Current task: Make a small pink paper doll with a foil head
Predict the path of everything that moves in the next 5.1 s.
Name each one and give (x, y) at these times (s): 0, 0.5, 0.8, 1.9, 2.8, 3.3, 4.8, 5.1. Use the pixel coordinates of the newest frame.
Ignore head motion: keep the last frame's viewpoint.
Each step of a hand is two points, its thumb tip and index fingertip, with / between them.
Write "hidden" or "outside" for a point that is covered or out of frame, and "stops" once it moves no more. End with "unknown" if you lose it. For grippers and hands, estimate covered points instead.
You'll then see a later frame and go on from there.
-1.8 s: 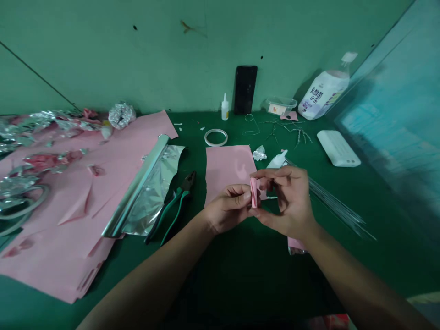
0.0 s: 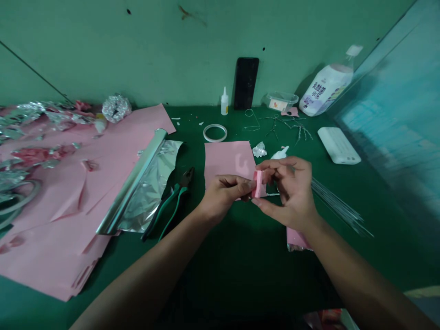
small folded pink paper piece: (259, 183) (259, 183) (259, 182) (255, 179) (257, 182) (258, 188) (242, 172) (241, 173)
left hand: (259, 184)/(253, 195) (257, 182)/(252, 192) (256, 179)/(252, 191) (254, 179)/(250, 189) (257, 183)/(251, 190) (259, 188)/(252, 195) (246, 174)/(244, 180) (247, 174)/(245, 179)
right hand: (254, 200)/(279, 167) (255, 199)/(278, 166) (256, 198)/(271, 166) (251, 196)/(273, 162) (251, 199)/(271, 163) (254, 206)/(272, 165) (265, 173)/(263, 173) (267, 170)/(260, 172)

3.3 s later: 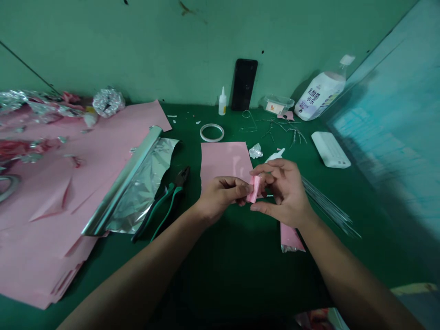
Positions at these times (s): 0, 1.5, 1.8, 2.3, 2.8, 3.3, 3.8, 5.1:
small folded pink paper piece: (254, 189) (239, 173) (238, 173) (236, 171) (235, 172) (236, 173) (240, 177) (245, 178)
left hand: (255, 189)/(249, 196) (243, 174)/(241, 180) (244, 174)/(242, 180) (243, 173)/(238, 179) (241, 174)/(239, 178) (242, 175)/(241, 180) (248, 177)/(246, 182) (250, 177)/(251, 185)
right hand: (250, 207)/(269, 166) (262, 174)/(260, 174) (263, 171)/(257, 173) (262, 171)/(260, 173) (264, 171)/(259, 171) (259, 175)/(255, 174) (249, 179)/(247, 177) (255, 178)/(250, 177)

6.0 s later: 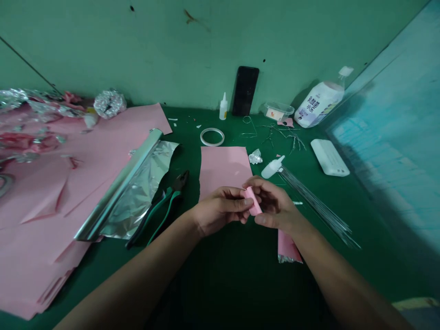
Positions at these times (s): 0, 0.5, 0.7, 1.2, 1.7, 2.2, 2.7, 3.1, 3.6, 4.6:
small folded pink paper piece: (252, 201) (251, 198) (250, 199) (249, 197) (249, 193) (249, 192) (250, 188) (251, 186) (251, 187) (249, 190)
left hand: (256, 202)/(257, 203) (255, 199)/(255, 203) (255, 200)/(254, 203) (255, 197)/(253, 204) (257, 192)/(247, 196) (257, 191)/(248, 194) (253, 190)/(256, 185) (250, 188)/(257, 182) (251, 187)/(253, 186) (255, 188)/(256, 186)
right hand: (254, 222)/(245, 187) (258, 213)/(245, 179) (262, 188)/(250, 186) (255, 192)/(249, 191) (253, 190)/(248, 186) (253, 188)/(248, 187) (252, 186)/(248, 181) (254, 185)/(249, 180) (254, 186)/(250, 182) (253, 189)/(251, 186)

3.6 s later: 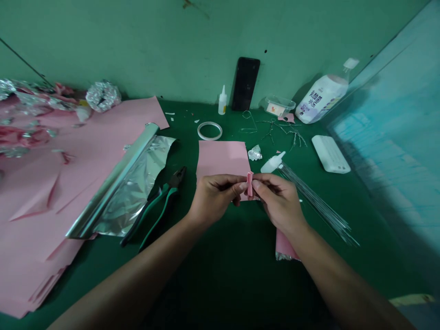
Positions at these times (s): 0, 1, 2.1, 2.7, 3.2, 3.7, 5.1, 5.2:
small folded pink paper piece: (250, 184) (248, 187) (241, 183) (245, 182) (247, 181) (250, 183) (244, 181) (244, 180)
left hand: (250, 184)/(252, 183) (254, 185)/(255, 183) (246, 179)/(241, 181) (246, 182)/(240, 182) (247, 183)/(242, 182) (239, 173)/(248, 181) (247, 193)/(237, 162) (248, 192)/(237, 161)
right hand: (253, 183)/(249, 179) (252, 186)/(250, 183) (245, 188)/(247, 184) (246, 188)/(251, 178) (249, 187)/(260, 170) (251, 190)/(264, 170) (266, 177)/(272, 169) (265, 178)/(268, 171)

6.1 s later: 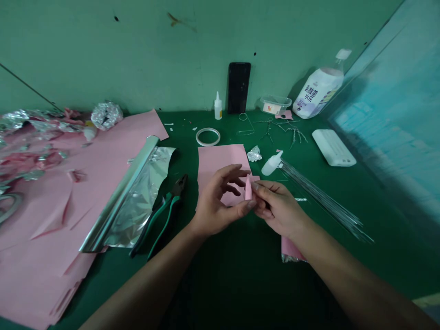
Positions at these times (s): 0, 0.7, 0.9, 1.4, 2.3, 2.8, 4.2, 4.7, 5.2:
small folded pink paper piece: (248, 188) (249, 190) (248, 189) (249, 188) (250, 186) (249, 183) (244, 178) (247, 184) (245, 183)
left hand: (252, 207)/(241, 167) (251, 207)/(240, 167) (250, 207)/(239, 166) (252, 207)/(239, 165) (254, 207)/(245, 169) (251, 197)/(245, 173) (246, 184)/(248, 175) (248, 188)/(252, 180) (246, 184)/(249, 181)
right hand: (252, 184)/(256, 199) (251, 186)/(253, 197) (254, 184)/(255, 188) (253, 187)/(251, 189) (252, 185)/(254, 191) (252, 182)/(254, 189) (258, 182)/(257, 187) (253, 183)/(249, 180) (252, 183)/(249, 179)

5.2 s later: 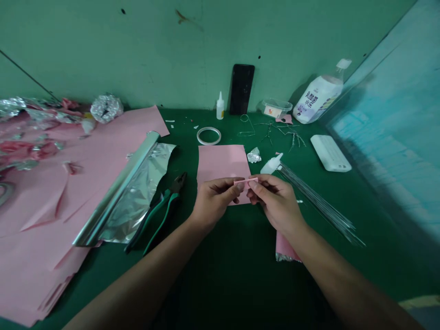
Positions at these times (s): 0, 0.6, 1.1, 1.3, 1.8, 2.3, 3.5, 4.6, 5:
right hand: (252, 184)/(249, 179) (249, 184)/(248, 183) (247, 184)/(248, 180) (246, 186)/(247, 180) (247, 186)/(245, 182) (248, 185)/(245, 182) (254, 186)/(248, 184) (252, 188)/(257, 174) (252, 188)/(258, 174)

